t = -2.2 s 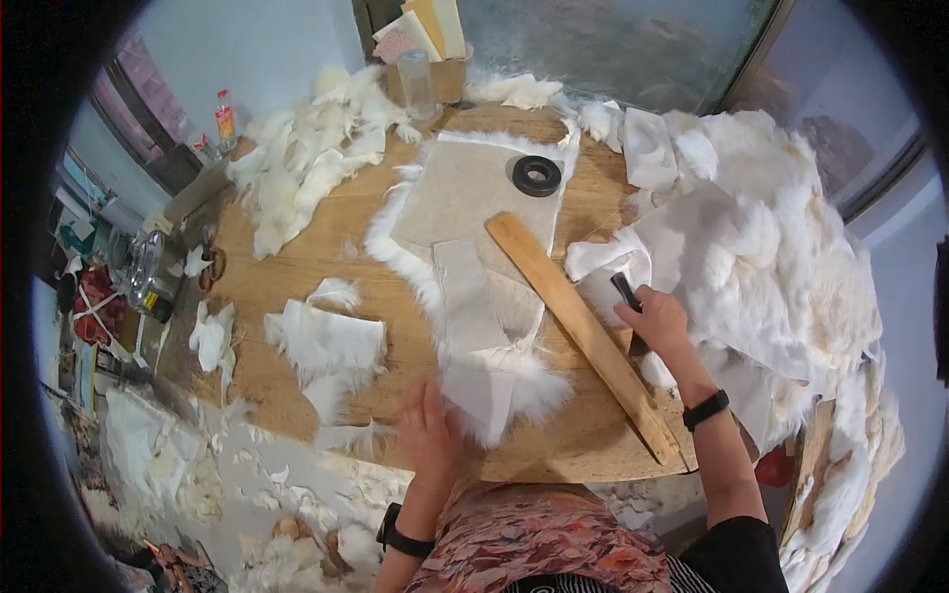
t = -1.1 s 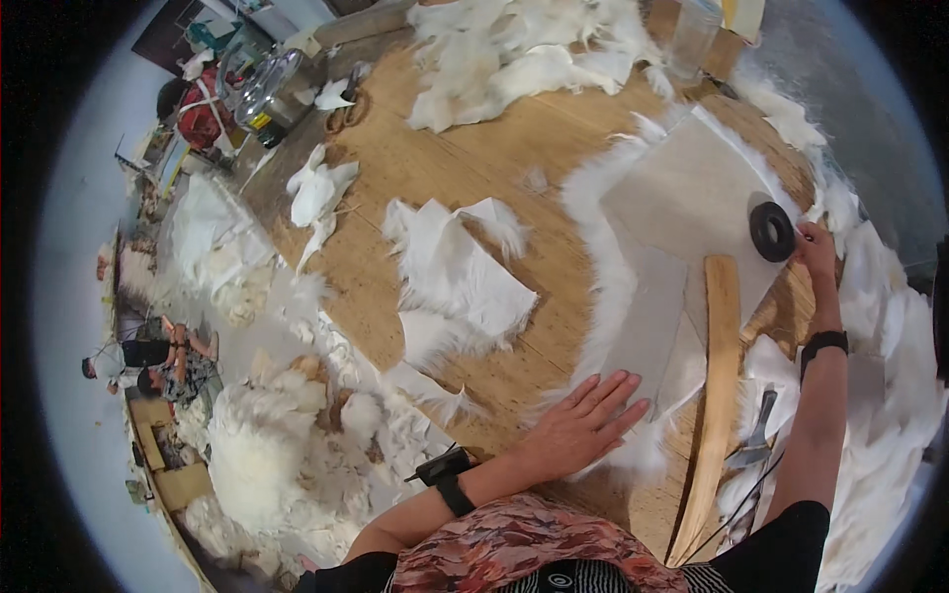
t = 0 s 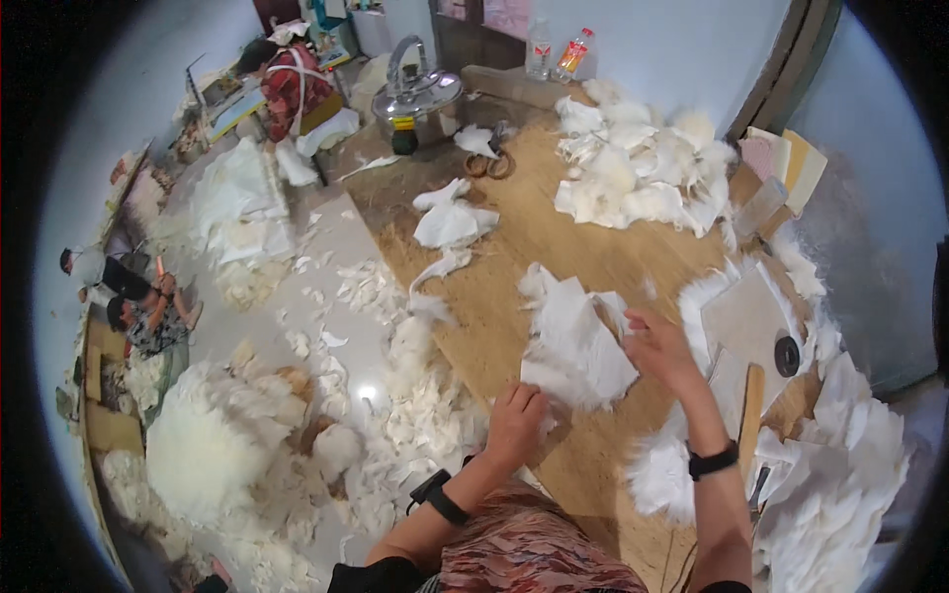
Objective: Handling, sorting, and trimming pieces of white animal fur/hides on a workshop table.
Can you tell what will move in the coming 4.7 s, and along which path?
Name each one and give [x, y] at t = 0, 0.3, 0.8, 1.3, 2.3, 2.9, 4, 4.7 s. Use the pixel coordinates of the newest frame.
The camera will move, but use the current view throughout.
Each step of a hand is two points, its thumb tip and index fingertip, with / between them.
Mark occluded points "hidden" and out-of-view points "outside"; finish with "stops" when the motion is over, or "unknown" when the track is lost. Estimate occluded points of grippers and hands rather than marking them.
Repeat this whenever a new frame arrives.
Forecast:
shaggy white fur piece: [575, 338] [580, 341] [567, 333] [559, 334] [562, 337] [579, 286] [576, 303] [571, 262]
white hide piece with dangling strip: [590, 205] [590, 205] [590, 205] [590, 205] [590, 205] [585, 202] [601, 198] [611, 373]
small cream fur strip: hidden hidden hidden [600, 216] [598, 274] [659, 245] stops
small white fur scrap: [546, 378] [528, 370] [477, 300] stops
left hand: [539, 413]/[544, 395] [511, 392]/[516, 380] [490, 245]/[498, 223] [593, 200]/[596, 195] [583, 272]/[593, 265] [548, 219]/[554, 213] [573, 163]/[574, 161] [633, 312]/[632, 301]
right hand: [625, 341]/[625, 322] [633, 310]/[636, 304] [587, 379]/[602, 344] [581, 372]/[593, 356] [588, 365]/[601, 356] [612, 298]/[628, 283] [634, 337]/[645, 333] [631, 365]/[631, 352]

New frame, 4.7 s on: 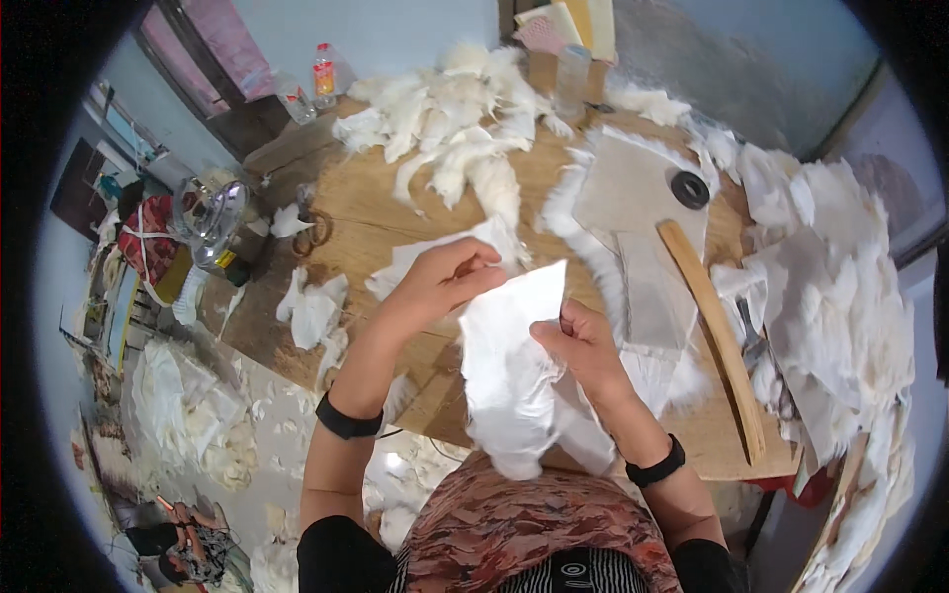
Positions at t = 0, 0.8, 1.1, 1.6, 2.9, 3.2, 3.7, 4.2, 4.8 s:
beige curved pattern template: [638, 215] [638, 215] [638, 215] [638, 215] [643, 220] [639, 237] [649, 274] [643, 248] [645, 217]
white hide piece with dangling strip: [512, 356] [630, 451] [621, 446] [624, 449] [639, 445] [642, 446] [654, 445] [636, 446] [639, 442]
left hand: [498, 283]/[494, 270] [596, 412]/[592, 407] [595, 412]/[591, 399] [588, 420]/[582, 415] [606, 439]/[626, 413] [607, 435]/[624, 407] [593, 425]/[608, 400] [584, 432]/[598, 403] [586, 430]/[597, 402]
right hand: [532, 327]/[526, 314] [641, 457]/[646, 470] [629, 452]/[627, 472] [653, 445]/[644, 453] [656, 306]/[664, 287] [642, 379]/[653, 344] [636, 428]/[631, 425] [647, 379]/[650, 374] [743, 331]/[747, 324]

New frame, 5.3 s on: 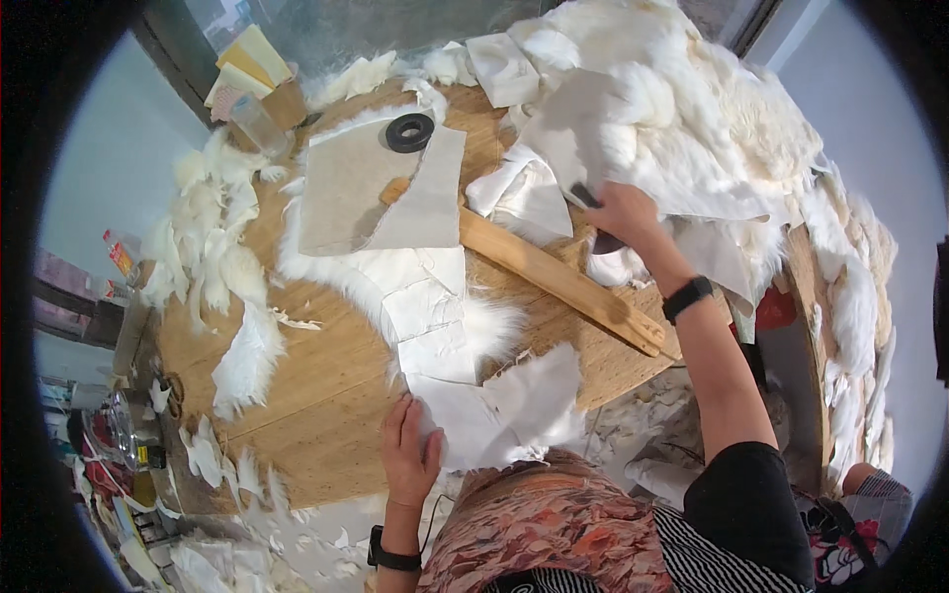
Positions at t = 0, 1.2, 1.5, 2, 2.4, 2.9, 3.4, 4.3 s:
black-handled metal fur comb: [596, 216] [611, 232] stops
white hide piece with dangling strip: [492, 415] [277, 392] [261, 379] stops
curved white hide piece: [519, 190] [412, 352] [415, 378] [430, 456] [441, 404] [440, 401] [454, 437] [444, 431]
left hand: [435, 434]/[420, 404] [242, 394]/[227, 381] [378, 420]/[367, 396] [403, 437]/[405, 424] [418, 378]/[399, 374] [430, 409]/[427, 387] [455, 413]/[454, 395] [445, 430]/[438, 421]
right hand: [595, 222]/[604, 211] [491, 340]/[468, 331] [486, 405]/[464, 392] [482, 429]/[487, 428] [490, 397]/[506, 405] [490, 395]/[504, 402] [484, 390]/[487, 385] [482, 403]/[483, 398]

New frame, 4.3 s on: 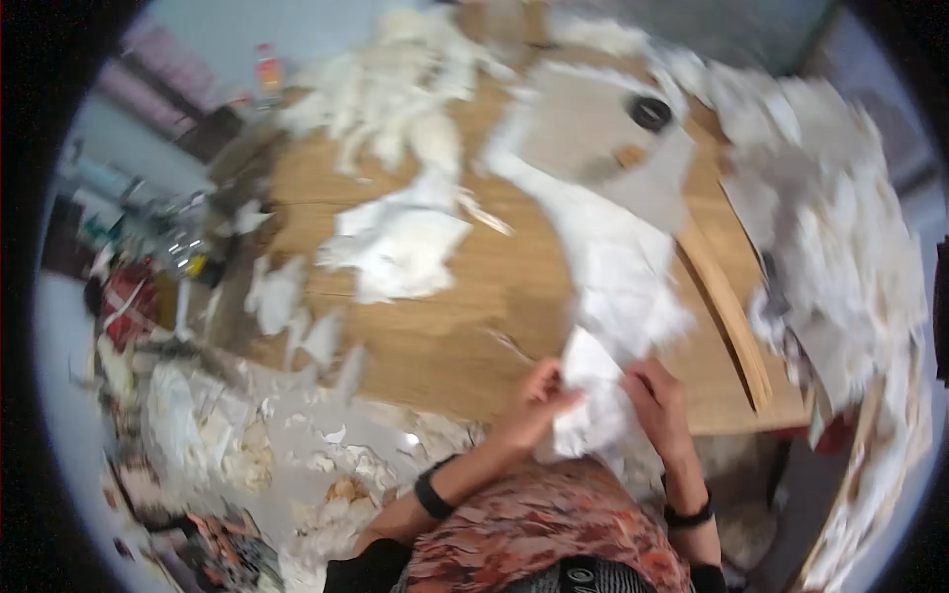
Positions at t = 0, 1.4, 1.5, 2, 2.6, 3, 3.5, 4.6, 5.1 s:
curved white hide piece: [590, 393] [470, 266] [471, 267] [474, 268] [477, 269] [474, 272] [479, 271] [481, 281] [472, 276]
ragged cream fur piece: hidden [342, 111] [345, 110] [318, 137] [331, 136] stops
curled white fur scrap: hidden [360, 83] [360, 83] [360, 83] [356, 86] [363, 94] [395, 95] [349, 104] [349, 104]
left hand: [577, 391]/[572, 380] [369, 119]/[363, 102] [364, 120]/[359, 104] [361, 182]/[361, 183] [356, 87]/[354, 93] [349, 141]/[351, 136] [407, 116]/[408, 102] [316, 97]/[305, 86] [378, 162]/[405, 127]
right hand: [623, 382]/[624, 378] [537, 216]/[536, 208] [534, 219]/[532, 211] unknown

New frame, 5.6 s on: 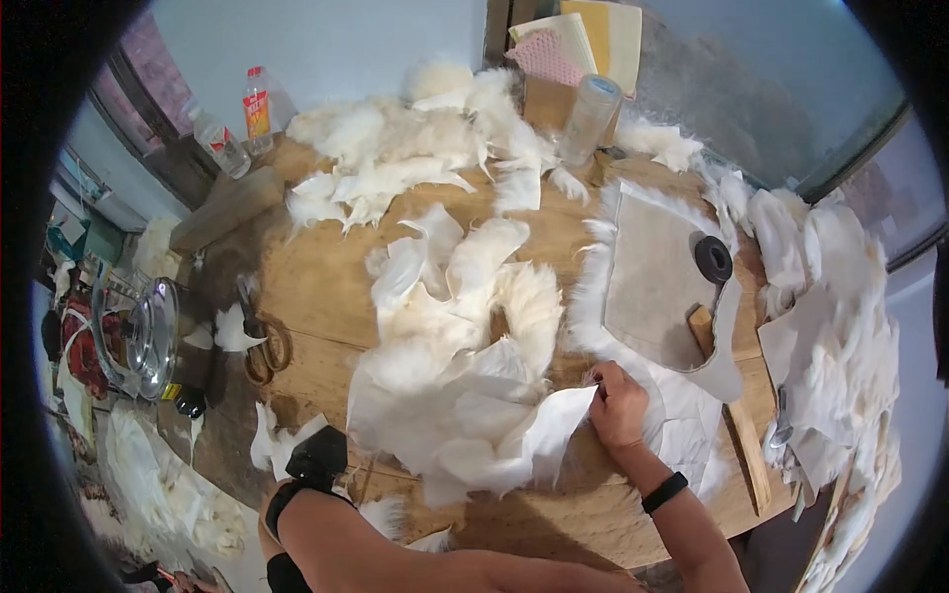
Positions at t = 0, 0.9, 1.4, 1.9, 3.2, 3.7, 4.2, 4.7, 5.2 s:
black-handled metal fur comb: [780, 421] [780, 421] [780, 421] [780, 421] [780, 421] [780, 421] [766, 396] [737, 364] [743, 396]
curved white hide piece: [534, 437] [540, 442] [541, 446] [540, 438] [558, 436] [558, 453] stops
fluffy cream fur piece: [430, 141] [456, 140] [505, 200] [492, 198] hidden hidden hidden hidden hidden
left hand: outside [447, 144]/[444, 114] [502, 200]/[498, 195] [376, 135]/[381, 140] [526, 433]/[537, 401] [602, 488]/[603, 459] [590, 484]/[587, 459] stops
right hand: [604, 389]/[597, 377] [602, 396]/[600, 383] [610, 396]/[605, 381] [609, 394]/[605, 381] [722, 501]/[718, 493] [773, 441]/[773, 438] [761, 400]/[764, 394] [731, 371]/[731, 364] [853, 372]/[866, 366]

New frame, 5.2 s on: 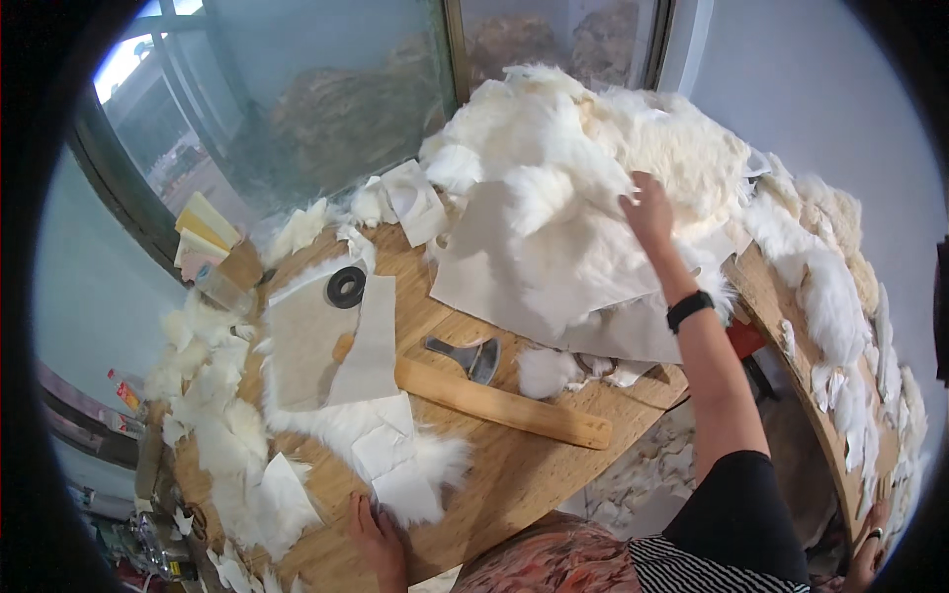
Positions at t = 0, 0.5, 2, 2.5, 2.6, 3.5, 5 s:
large grey pattern sheet: [497, 282] [497, 282] [536, 274] [533, 266] [526, 266] [526, 256] [624, 243]
large white fur pelt: [571, 200] [578, 227] [646, 215] stops
right hand: [619, 199]/[632, 176] [656, 242]/[676, 235] [543, 336]/[538, 323] [531, 339]/[538, 329] [519, 328]/[527, 322] [527, 297]/[529, 291] [453, 237]/[460, 216]

